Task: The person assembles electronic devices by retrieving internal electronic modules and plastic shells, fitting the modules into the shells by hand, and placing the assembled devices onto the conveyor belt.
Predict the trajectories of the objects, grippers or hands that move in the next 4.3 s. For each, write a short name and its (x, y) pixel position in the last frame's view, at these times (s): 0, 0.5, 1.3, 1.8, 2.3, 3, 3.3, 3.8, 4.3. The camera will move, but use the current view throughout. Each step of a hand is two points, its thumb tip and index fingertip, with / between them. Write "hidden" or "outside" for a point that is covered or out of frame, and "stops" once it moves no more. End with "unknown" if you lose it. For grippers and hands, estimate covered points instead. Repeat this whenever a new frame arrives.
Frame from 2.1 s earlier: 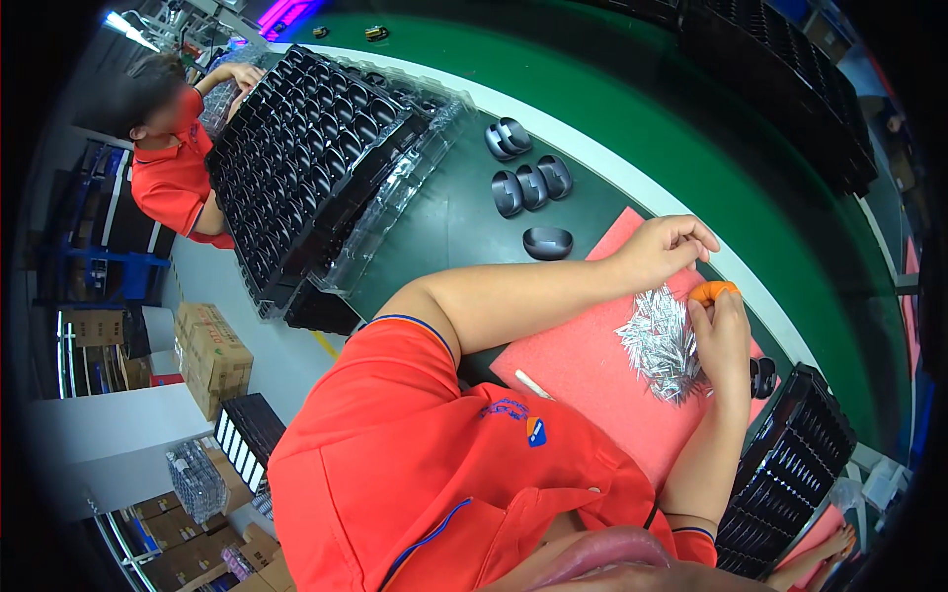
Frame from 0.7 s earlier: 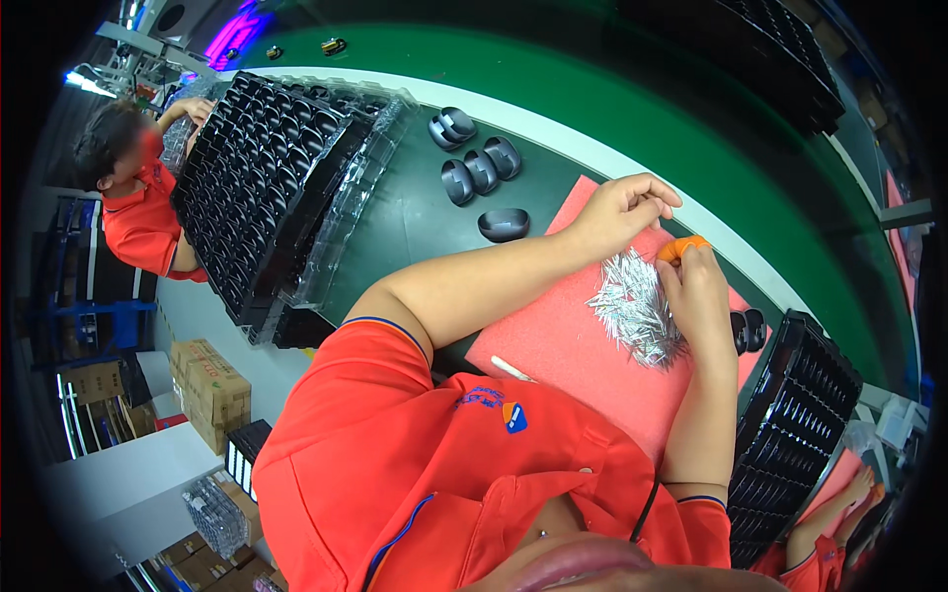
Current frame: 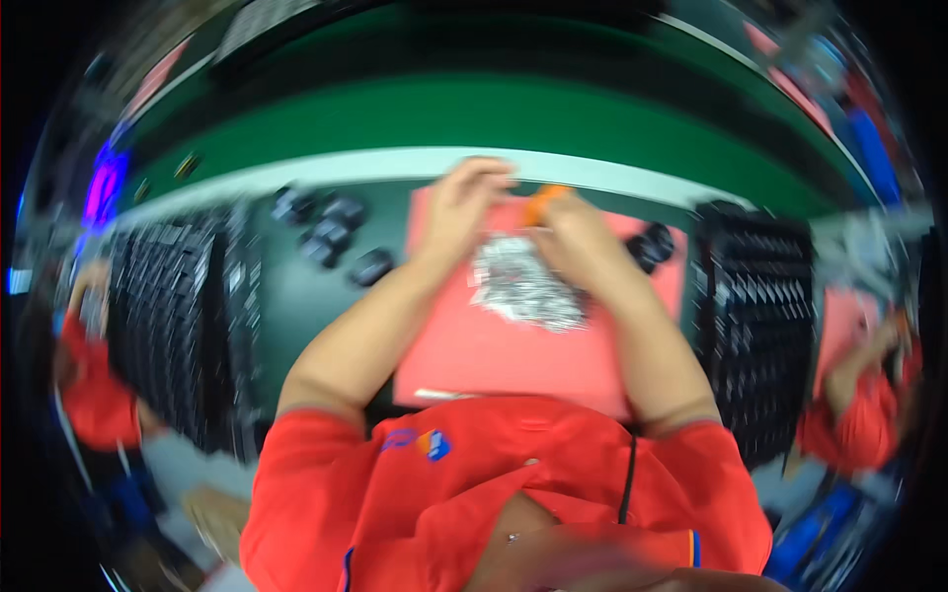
left hand: (496, 177)/(508, 169) (473, 172)/(483, 163) (468, 171)/(479, 161) unknown
right hand: (536, 233)/(540, 226) (517, 231)/(524, 220) (516, 228)/(522, 216) (518, 230)/(523, 219) (518, 228)/(523, 218) (516, 228)/(521, 220) (530, 231)/(533, 221) (532, 224)/(539, 215) (533, 228)/(540, 217)

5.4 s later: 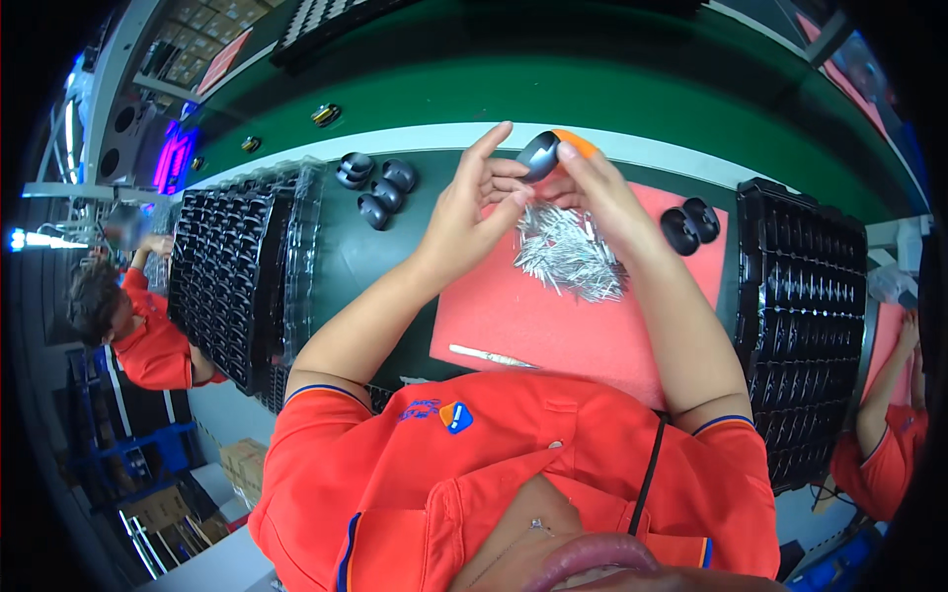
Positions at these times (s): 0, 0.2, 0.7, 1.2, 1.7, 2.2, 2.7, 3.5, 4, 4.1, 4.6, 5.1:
dark glossy plastic shell: (538, 155) (574, 150) (597, 137) (585, 139) (595, 113) (588, 123) stops
black electronic module with yellow battery: (324, 114) (324, 114) (350, 101) (534, 113) (558, 124) (565, 130) (562, 127) (559, 124) (564, 130) stops
left hand: (517, 198)/(500, 128) (523, 171)/(525, 107) (353, 103)/(351, 85) (524, 107)/(537, 96) (567, 125)/(571, 110) (572, 130)/(574, 117) (573, 131)/(573, 116) (570, 131)/(571, 116) stops
right hand: (563, 146)/(551, 144) (581, 139)/(569, 135) (619, 121)/(597, 123) (609, 131)/(597, 116) (615, 130)/(621, 105) (601, 142)/(613, 115) (600, 142)/(616, 114) (596, 144)/(620, 120) (592, 147)/(610, 131) (591, 148)/(612, 133) (588, 149)/(618, 138) (593, 151)/(608, 139)

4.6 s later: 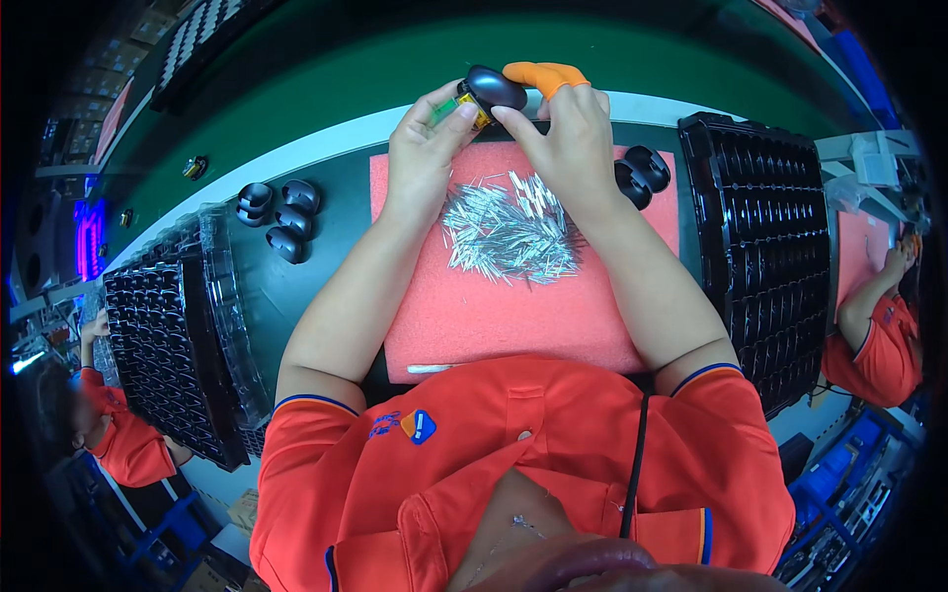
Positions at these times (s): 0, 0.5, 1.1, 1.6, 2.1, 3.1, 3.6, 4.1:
dark glossy plastic shell: (495, 89) (492, 95) (487, 93) (473, 68) (657, 65) stops
dark glossy plastic shell: (301, 197) (301, 197) (301, 197) (301, 197) (345, 172) (489, 113) (487, 107) (494, 77)
black electronic module with yellow battery: (472, 108) (476, 109) (472, 106) (456, 69) (652, 66) stops
black electronic module with yellow battery: (194, 167) (194, 167) (194, 167) (194, 167) (194, 167) (194, 167) (267, 92) (431, 104)
left hand: (470, 103)/(465, 84) (467, 104)/(463, 84) (466, 100)/(463, 78) (493, 55)/(466, 27) (423, 81)/(403, 50) (458, 116)/(458, 48) (278, 90)/(271, 74) (465, 100)/(465, 80)
right hand: (499, 117)/(531, 97) (503, 118)/(518, 99) (500, 111)/(516, 81) (527, 95)/(540, 55) (520, 100)/(525, 71) (507, 96)/(491, 97) (505, 96)/(503, 76) (520, 94)/(524, 60)

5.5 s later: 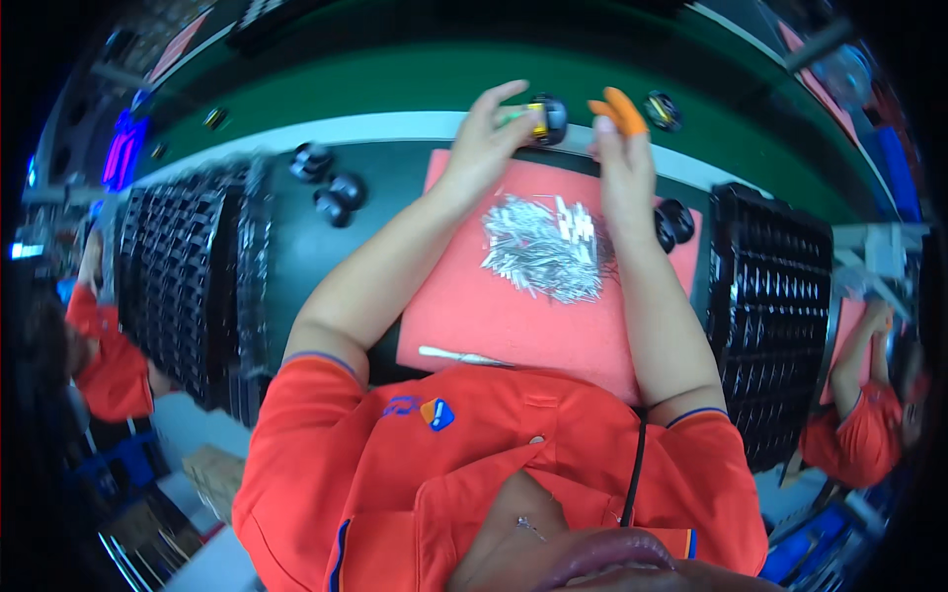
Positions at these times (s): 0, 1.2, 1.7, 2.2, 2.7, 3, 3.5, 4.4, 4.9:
dark glossy plastic shell: (551, 120) (635, 116) stops
dark glossy plastic shell: (347, 189) (350, 188) (534, 170) (577, 139) (568, 130) (587, 114) (576, 116) stops
black electronic module with yellow battery: (536, 120) (620, 103) stops
black electronic module with yellow battery: (216, 117) (216, 117) (216, 117) (299, 51) (335, 31) (535, 106) (552, 125) stops
left hand: (544, 111)/(532, 87) (360, 198)/(347, 144) (533, 189)/(546, 110) (273, 67)/(273, 52) (343, 23)/(333, 16) (520, 99)/(524, 87) (548, 124)/(551, 108) stops
right hand: (605, 120)/(614, 100) (582, 134)/(594, 111) (535, 155)/(537, 131) (600, 128)/(580, 124) (595, 127)/(583, 114) (601, 122)/(597, 99) (581, 137)/(597, 104) stops

